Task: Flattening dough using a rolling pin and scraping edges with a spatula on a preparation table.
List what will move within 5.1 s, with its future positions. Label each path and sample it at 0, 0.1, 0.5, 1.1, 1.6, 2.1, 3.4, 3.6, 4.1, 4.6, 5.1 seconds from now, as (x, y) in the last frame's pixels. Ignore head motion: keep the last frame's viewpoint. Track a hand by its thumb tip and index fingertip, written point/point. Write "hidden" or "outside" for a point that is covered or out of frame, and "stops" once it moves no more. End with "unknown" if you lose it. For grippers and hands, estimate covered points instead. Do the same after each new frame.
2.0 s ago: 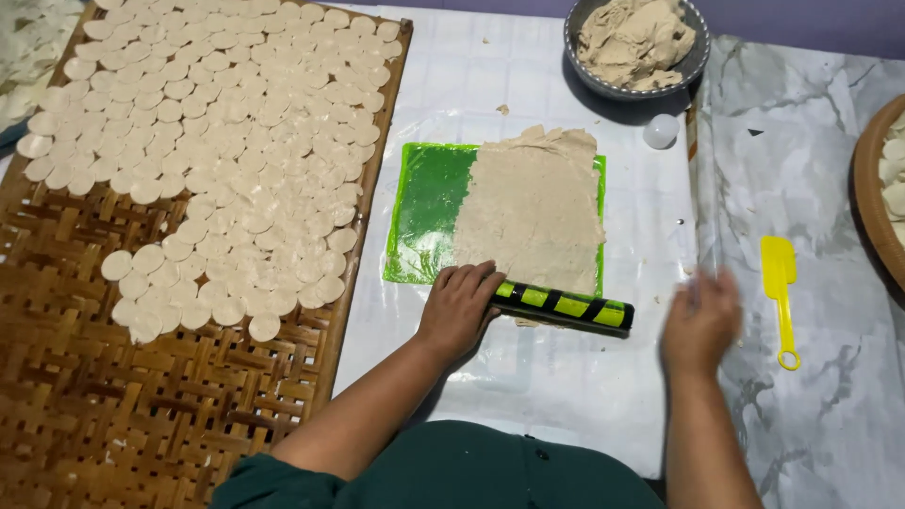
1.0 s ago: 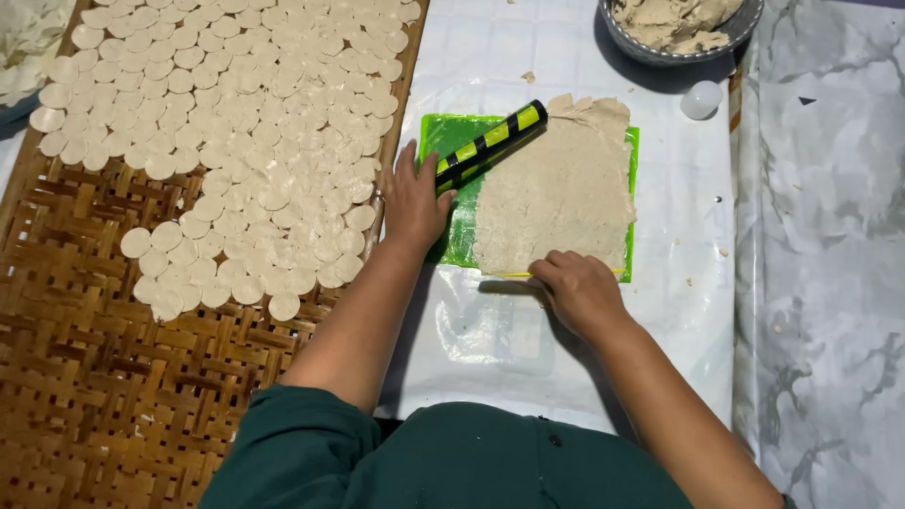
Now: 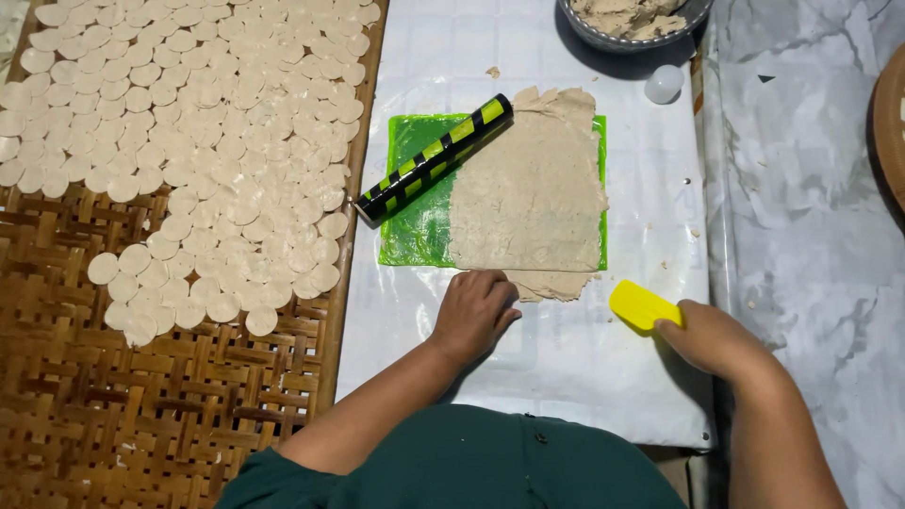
green and black striped rolling pin: (434, 160) (434, 160) (434, 160) (434, 160) (434, 160) (426, 156) (484, 213) (492, 210) (492, 210) (475, 208) (584, 169)
yellow plastic spatula: (673, 321) (648, 316) (594, 309) (715, 314) (722, 298) (635, 99) (653, 73) (667, 109) (666, 144) (588, 53) (588, 53)
ragged dough trimming: (540, 284) (542, 282) (534, 277) (580, 212) (592, 208) (582, 218) stops
long tapered dough strip: hidden hidden hidden hidden hidden hidden (534, 101) (561, 102) (547, 83) (384, 63) (420, 180)
left hand: (518, 313)/(514, 295) (521, 313)/(514, 292) (540, 293)/(530, 270) (567, 221)/(572, 209) (574, 217)/(582, 210) (459, 160)/(438, 112) (541, 192)/(512, 177) (545, 117)/(546, 89) (538, 94)/(537, 78) (380, 73)/(368, 52) (412, 177)/(405, 167)
right hand: (663, 320)/(681, 318) (637, 322)/(657, 324) (582, 318)/(601, 312) (694, 319)/(713, 328) (695, 313)/(715, 311) (623, 147)/(622, 140) (650, 127)/(640, 132) (662, 162)/(670, 159) (659, 213)/(670, 196) (535, 200)/(505, 164) (603, 207)/(618, 172)

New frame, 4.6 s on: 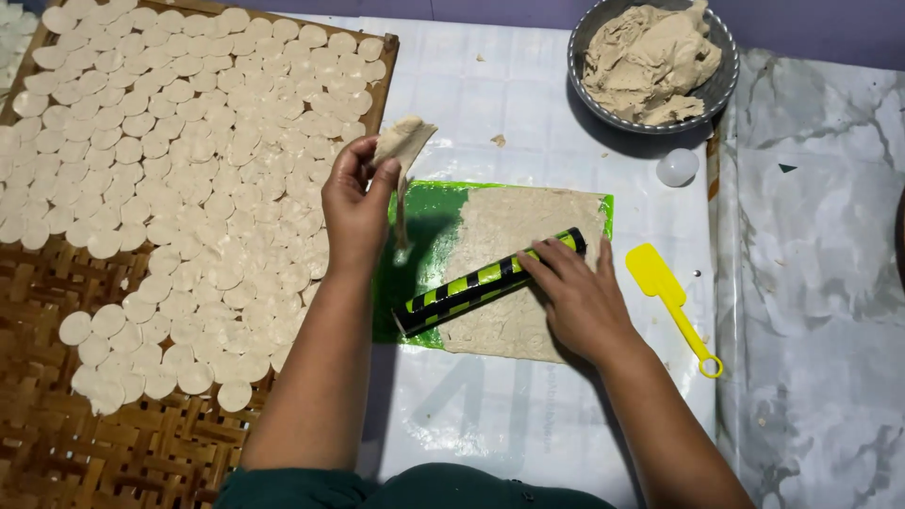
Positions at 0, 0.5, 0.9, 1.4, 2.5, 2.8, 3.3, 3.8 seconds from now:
green and black striped rolling pin: (489, 281) (608, 250) (565, 316) (575, 345) (578, 284) (580, 277) (581, 304) (572, 350)
yellow plastic spatula: (670, 301) (670, 301) (670, 301) (739, 306) (793, 338) stops
long tapered dough strip: (402, 153) (434, 257) (440, 281) stops
left hand: (396, 163)/(384, 139) (425, 255)/(418, 241) (533, 322)/(533, 256) (532, 345)/(541, 306) (558, 248)/(549, 212) (551, 237)/(540, 190) (550, 257)/(541, 218) (519, 361)/(527, 317)
right hand: (556, 294)/(525, 254) (629, 309)/(647, 273) (593, 362)/(606, 325) (718, 322)/(734, 315) (615, 256)/(620, 221) (616, 238)/(632, 203) (632, 264)/(654, 234) (614, 376)/(637, 330)

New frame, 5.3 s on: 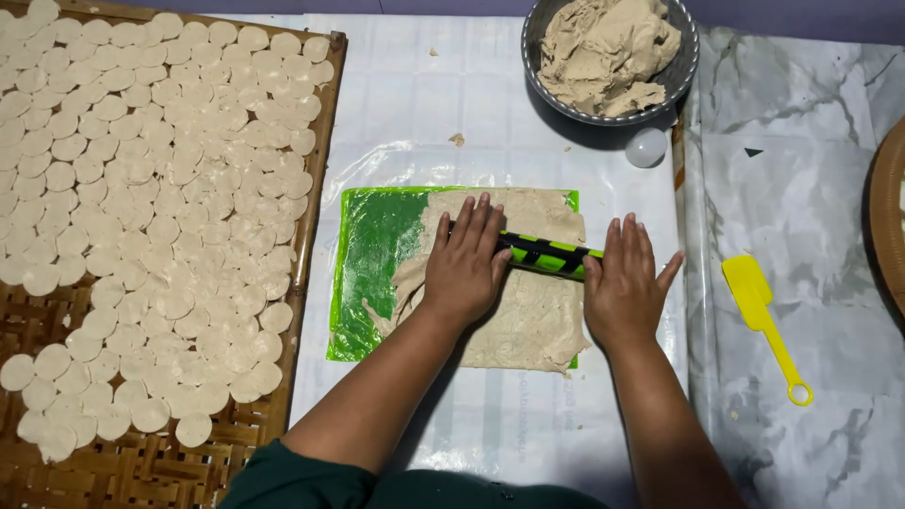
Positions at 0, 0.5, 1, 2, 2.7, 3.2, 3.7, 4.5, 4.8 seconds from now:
green and black striped rolling pin: (544, 256) (551, 223) (550, 187) (576, 283) (577, 336) (607, 378) (637, 365) (603, 340) (606, 337)
long tapered dough strip: (404, 287) (404, 287) (404, 287) (404, 287) (404, 287) (434, 262) (439, 266) (458, 256) (447, 261)
left hand: (508, 254)/(495, 208) (511, 205)/(497, 160) (526, 199)/(503, 147) (523, 242)/(517, 194) (528, 294)/(518, 249) (441, 328)/(430, 289) (416, 320)/(411, 314) (460, 251)/(441, 233) (436, 245)/(423, 227)
right hand: (589, 261)/(617, 223) (602, 230)/(616, 208) (567, 210)/(603, 161) (586, 247)/(593, 216) (584, 307)/(593, 274) (613, 400)/(624, 358) (639, 405)/(668, 369) (602, 389)/(630, 356) (605, 387)/(637, 356)

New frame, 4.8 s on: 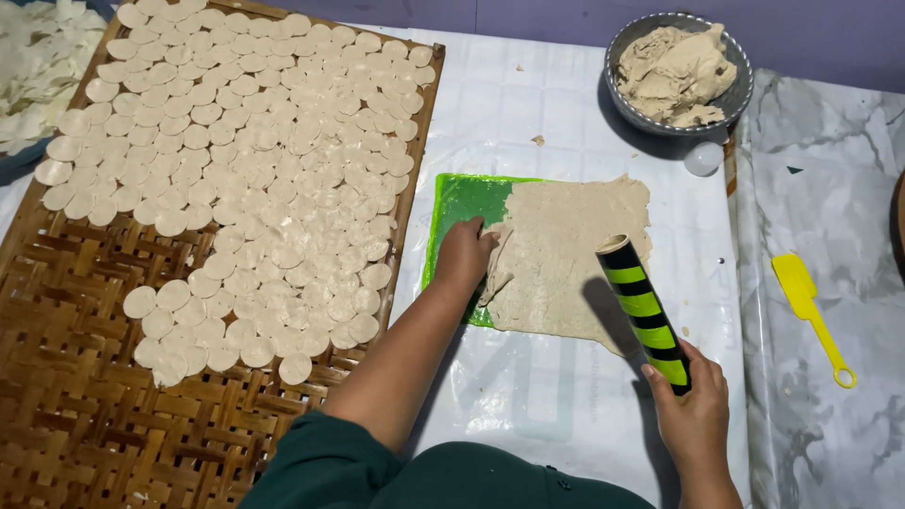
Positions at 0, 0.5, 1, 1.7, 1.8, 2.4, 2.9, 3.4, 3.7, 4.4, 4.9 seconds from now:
green and black striped rolling pin: (651, 325) (636, 307) (542, 262) (534, 227) (535, 221) (525, 265) (514, 279) (512, 283) (512, 286) (513, 311) (528, 327)
left hand: (494, 237)/(482, 221) (535, 305)/(514, 256) (468, 231)/(464, 191) (488, 179)/(475, 155) (486, 167)/(471, 141) (473, 246)/(463, 218) (473, 242)/(458, 205) (474, 247)/(458, 215) (477, 259)/(461, 223) (461, 286)/(449, 251) (442, 319)/(453, 294)
right hand: (649, 371)/(679, 343) (636, 351)/(664, 321) (551, 285)/(557, 247) (539, 193)/(547, 168) (539, 176)/(552, 150) (526, 260)/(542, 227) (544, 250)/(556, 222) (543, 266)/(560, 235) (537, 281)/(553, 244) (548, 301)/(560, 265) (565, 350)/(567, 314)

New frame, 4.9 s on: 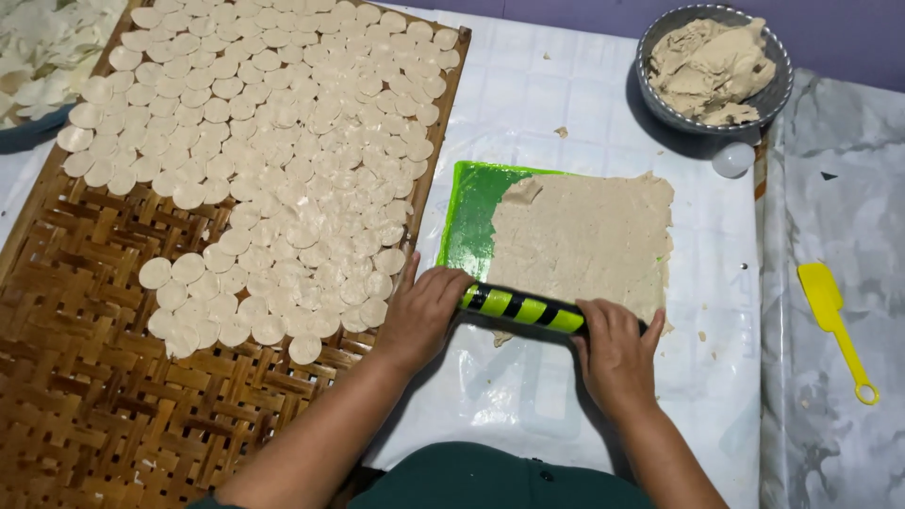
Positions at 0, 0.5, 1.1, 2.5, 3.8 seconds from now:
green and black striped rolling pin: (540, 312) (540, 215) (541, 199) (540, 198) (526, 294)
left hand: (455, 300)/(467, 275) (498, 188)/(480, 157) (497, 171)/(481, 136) (506, 151)/(491, 133) (489, 248)/(482, 203)
right hand: (576, 339)/(580, 302) (558, 213)/(593, 179) (554, 205)/(567, 178) (547, 167)/(559, 148) (543, 266)/(555, 235)

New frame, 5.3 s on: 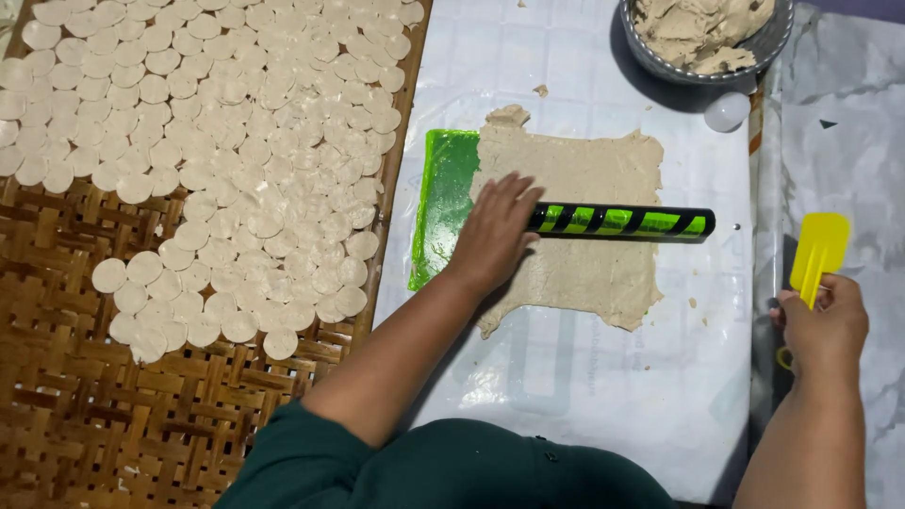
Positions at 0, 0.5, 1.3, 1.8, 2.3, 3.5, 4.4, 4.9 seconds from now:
green and black striped rolling pin: (605, 221) (610, 222) (610, 222) (610, 222) (610, 222) (570, 210) (510, 195) (502, 220)
yellow plastic spatula: (810, 280) (520, 308) (588, 272) (543, 121) (546, 117) (634, 150) stops
small dough scrap: hidden (482, 321) (460, 269) (464, 230) (464, 230) hidden hidden hidden
small dough scrap: hidden (509, 117) (509, 117) (509, 117) (473, 97) hidden hidden hidden
left hand: (539, 237)/(538, 187) (482, 354)/(477, 340) (459, 265)/(463, 263) (435, 211)/(450, 192) (473, 92)/(480, 77) (439, 202)/(434, 187) (467, 124)/(455, 94) (448, 183)/(439, 142)
right hand: (777, 295)/(791, 291) (517, 315)/(523, 312) (589, 274)/(595, 276) (535, 135)/(545, 130) (545, 126)/(546, 121) (584, 241)/(594, 197) (519, 142)/(534, 108) (512, 204)/(531, 168)

